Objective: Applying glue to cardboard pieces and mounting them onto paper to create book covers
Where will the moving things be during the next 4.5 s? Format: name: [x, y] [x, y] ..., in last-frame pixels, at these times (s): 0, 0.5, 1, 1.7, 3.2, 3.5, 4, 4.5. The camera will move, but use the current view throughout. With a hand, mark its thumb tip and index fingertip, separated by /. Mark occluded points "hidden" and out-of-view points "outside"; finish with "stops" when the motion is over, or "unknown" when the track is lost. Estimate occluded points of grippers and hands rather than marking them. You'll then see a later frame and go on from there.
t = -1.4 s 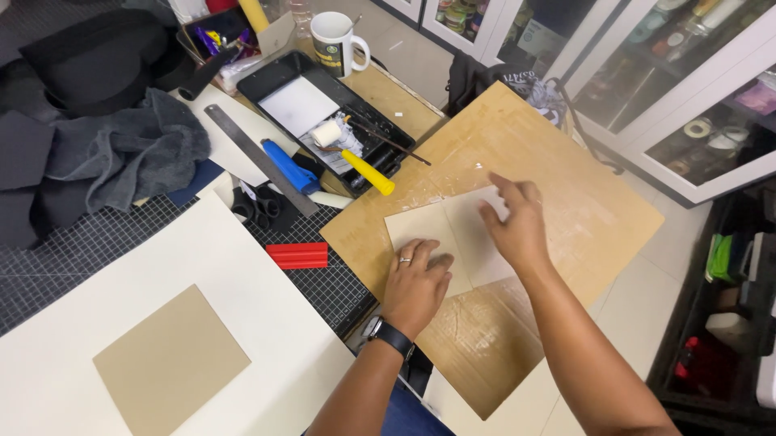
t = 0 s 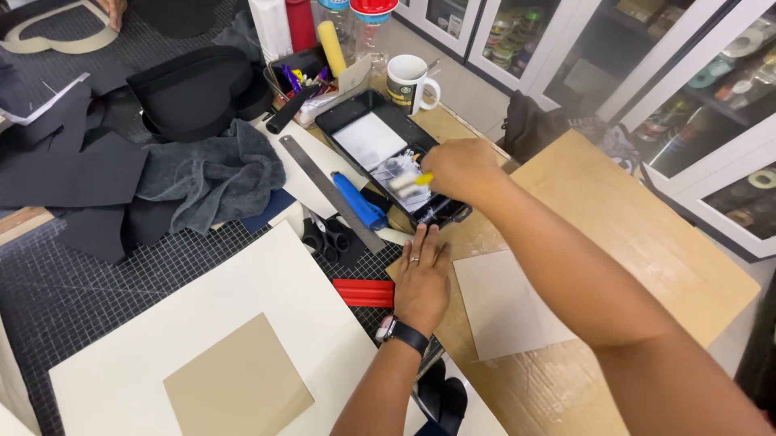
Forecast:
small glue roller with yellow handle: [421, 180] [425, 179] [522, 211] [575, 352] [619, 304] [627, 329] [456, 202] [390, 156]
left hand: [443, 272]/[448, 246] [444, 274]/[448, 248] [444, 294]/[451, 257] [466, 365]/[466, 312] [471, 369]/[468, 313] [468, 370]/[468, 314] [471, 377]/[461, 314] [463, 364]/[458, 311]
right hand: [432, 184]/[432, 176] [436, 188]/[436, 180] [545, 231]/[533, 212] [609, 386]/[595, 359] [648, 320]/[630, 309] [651, 356]/[639, 335] [473, 213]/[463, 198] [396, 164]/[395, 152]

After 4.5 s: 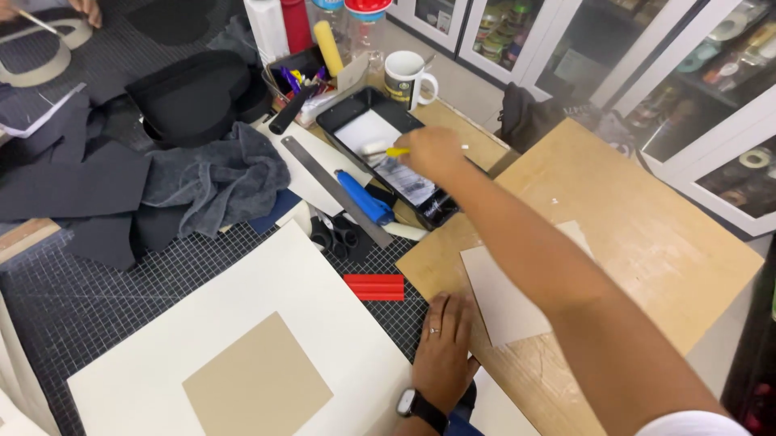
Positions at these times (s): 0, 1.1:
small glue roller with yellow handle: [393, 151] [446, 188]
right hand: [399, 158]/[397, 147] [460, 195]/[452, 181]

